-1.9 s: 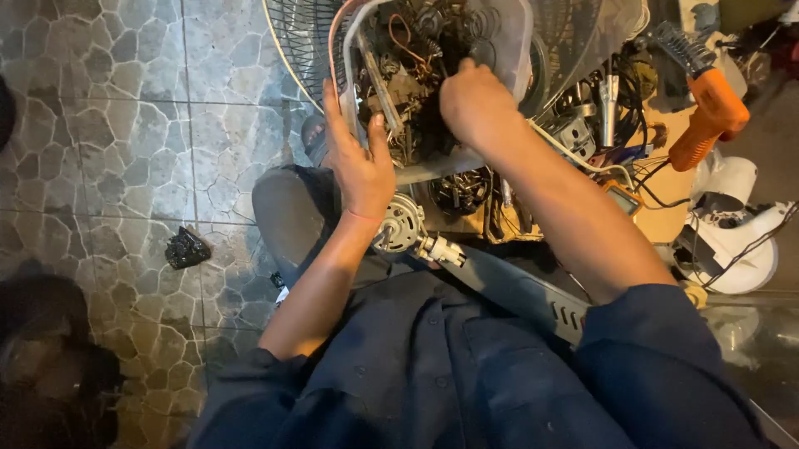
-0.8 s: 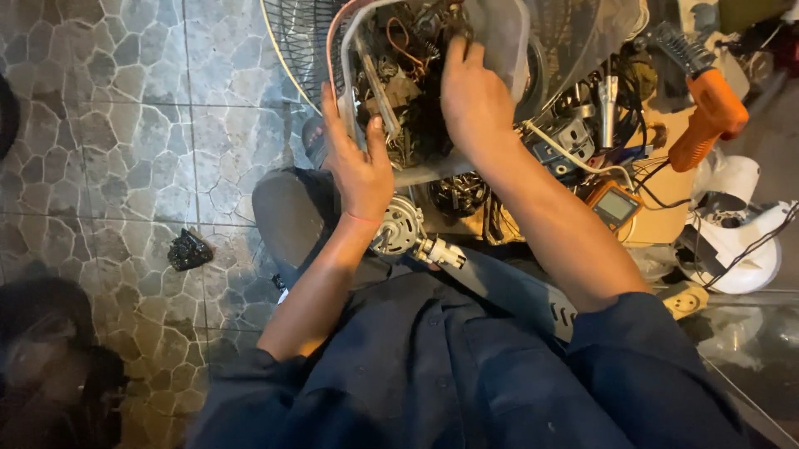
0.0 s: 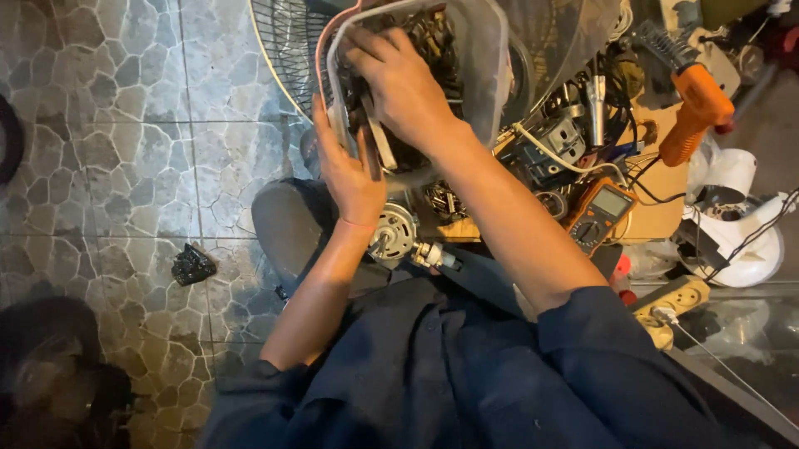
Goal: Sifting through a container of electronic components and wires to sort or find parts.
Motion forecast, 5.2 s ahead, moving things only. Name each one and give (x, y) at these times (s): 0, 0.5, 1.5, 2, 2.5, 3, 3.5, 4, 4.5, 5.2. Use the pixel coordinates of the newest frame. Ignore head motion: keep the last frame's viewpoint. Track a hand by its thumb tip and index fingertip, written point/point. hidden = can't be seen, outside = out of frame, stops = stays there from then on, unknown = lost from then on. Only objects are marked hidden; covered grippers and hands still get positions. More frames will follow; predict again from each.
right hand: (368, 83)/(349, 50) (449, 69)/(434, 52) (428, 153)/(399, 141) (450, 112)/(454, 111) (437, 120)/(436, 106) (436, 73)/(393, 24) (457, 118)/(419, 108) (480, 65)/(455, 49) (449, 90)/(460, 97) (437, 107)/(443, 105)

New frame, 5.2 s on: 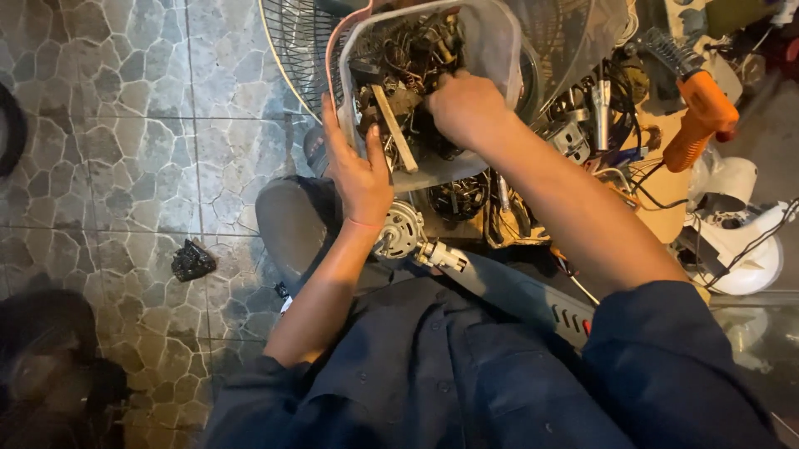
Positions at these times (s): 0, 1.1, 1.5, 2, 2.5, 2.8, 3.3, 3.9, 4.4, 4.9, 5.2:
flat wooden stick: (395, 127) (395, 127) (394, 115) (484, 138) (490, 109) (473, 146) (503, 92) (467, 125) (490, 111) (529, 84) (492, 137)
right hand: (444, 108)/(450, 106) (475, 74)/(461, 61) (403, 136)/(390, 134) (489, 148)/(474, 142) (499, 125)/(486, 122) (496, 173)/(470, 163) (510, 115)/(496, 105) (475, 144)/(459, 137) (505, 123)/(481, 120) (528, 94)/(512, 91) (492, 142)/(474, 139)

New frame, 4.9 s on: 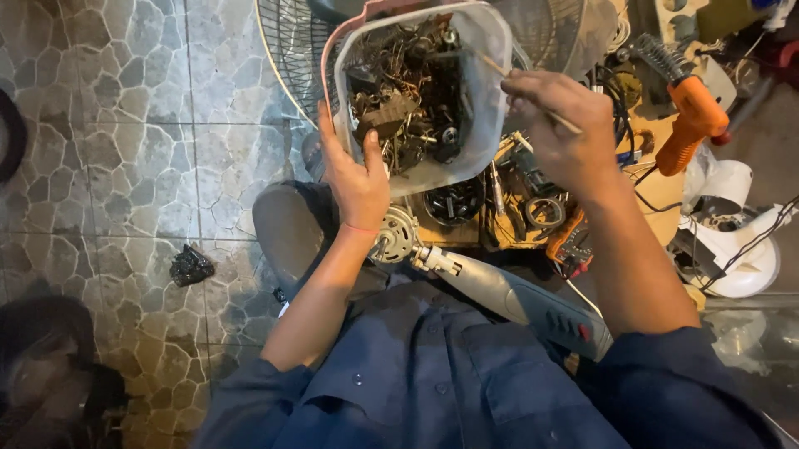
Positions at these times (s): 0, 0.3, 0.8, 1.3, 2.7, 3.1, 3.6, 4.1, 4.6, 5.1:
flat wooden stick: (521, 89) (486, 140) (513, 98) (490, 139) (518, 95) (475, 138) (494, 131) (504, 115) (510, 103) (488, 137)
right hand: (520, 98)/(504, 96) (485, 145)/(468, 142) (515, 109)/(496, 93) (493, 145)/(477, 143) (523, 111)/(507, 95) (474, 144)/(459, 138) (498, 138)/(480, 137) (508, 123)/(491, 122) (503, 112)/(490, 101) (491, 147)/(476, 138)

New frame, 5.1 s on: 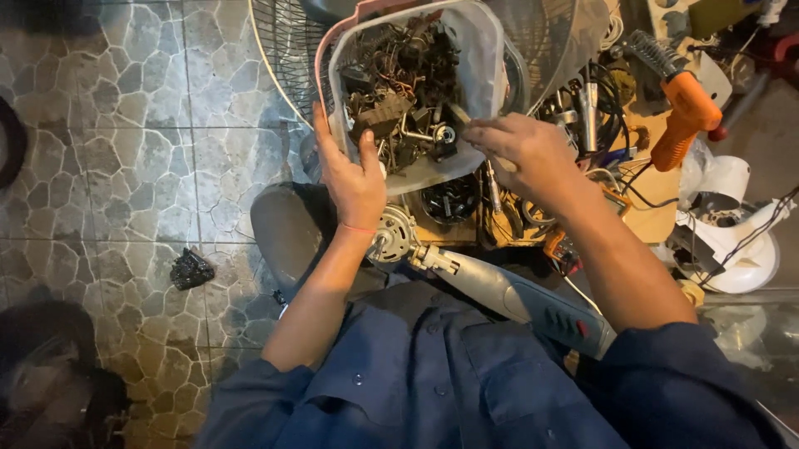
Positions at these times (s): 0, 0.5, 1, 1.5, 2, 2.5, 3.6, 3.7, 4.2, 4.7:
flat wooden stick: (482, 136) (490, 142) (501, 117) (461, 134) (479, 136) (519, 86) (467, 137) (461, 138) (489, 112) (481, 112)
right hand: (485, 145)/(470, 136) (489, 148)/(474, 146) (498, 122)/(483, 121) (467, 145)/(450, 139) (478, 142)/(466, 138) (520, 103)/(507, 83) (468, 144)/(457, 138) (464, 143)/(453, 139) (483, 117)/(471, 109) (481, 119)/(470, 118)

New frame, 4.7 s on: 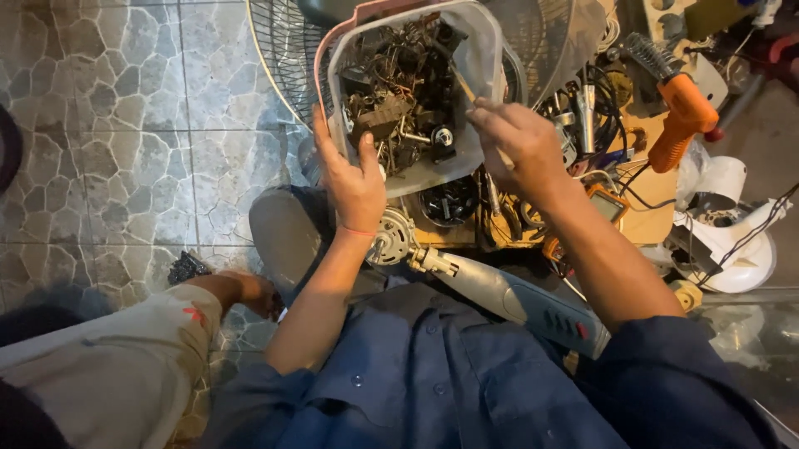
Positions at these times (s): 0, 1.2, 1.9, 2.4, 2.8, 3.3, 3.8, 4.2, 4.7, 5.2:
clear plastic parts container with pink handle: (415, 97) (416, 97) (416, 100) (419, 103) (417, 125) (414, 126) (415, 128) (415, 124) stops
flat wooden stick: (481, 114) (503, 89) (483, 143) (485, 158) (473, 185) (481, 168) (474, 186) (483, 160) (477, 148) (476, 146)
left hand: (367, 133)/(317, 108) (368, 140)/(317, 110) (369, 137)/(319, 112) (372, 140)/(323, 113) (376, 155)/(329, 130) (373, 156)/(326, 132) (373, 160)/(326, 135) (373, 157)/(325, 131) stops
right hand: (480, 121)/(470, 119) (507, 105)/(495, 86) (485, 151)/(470, 146) (486, 161)/(471, 157) (472, 193)/(459, 185) (483, 178)/(468, 168) (474, 197)/(460, 187) (486, 177)/(472, 161) (475, 152)/(464, 146) (469, 151)/(458, 146)

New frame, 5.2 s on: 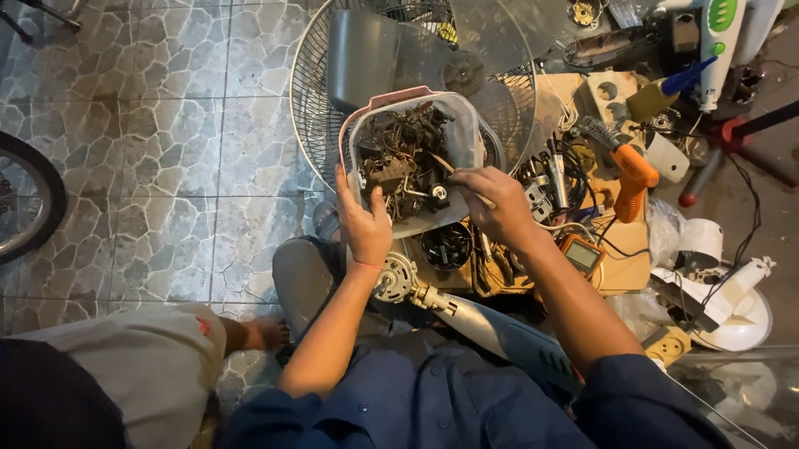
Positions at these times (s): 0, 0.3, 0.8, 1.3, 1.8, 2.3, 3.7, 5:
flat wooden stick: (464, 181) (467, 174) (477, 168) (483, 175) (460, 180) (469, 166) (460, 180) (468, 177)
right hand: (459, 186)/(450, 180) (461, 177)/(453, 171) (470, 170)/(461, 166) (477, 179)/(470, 171) (463, 187)/(452, 182) (469, 174)/(463, 166) (469, 186)/(459, 180) (465, 180)/(454, 173)

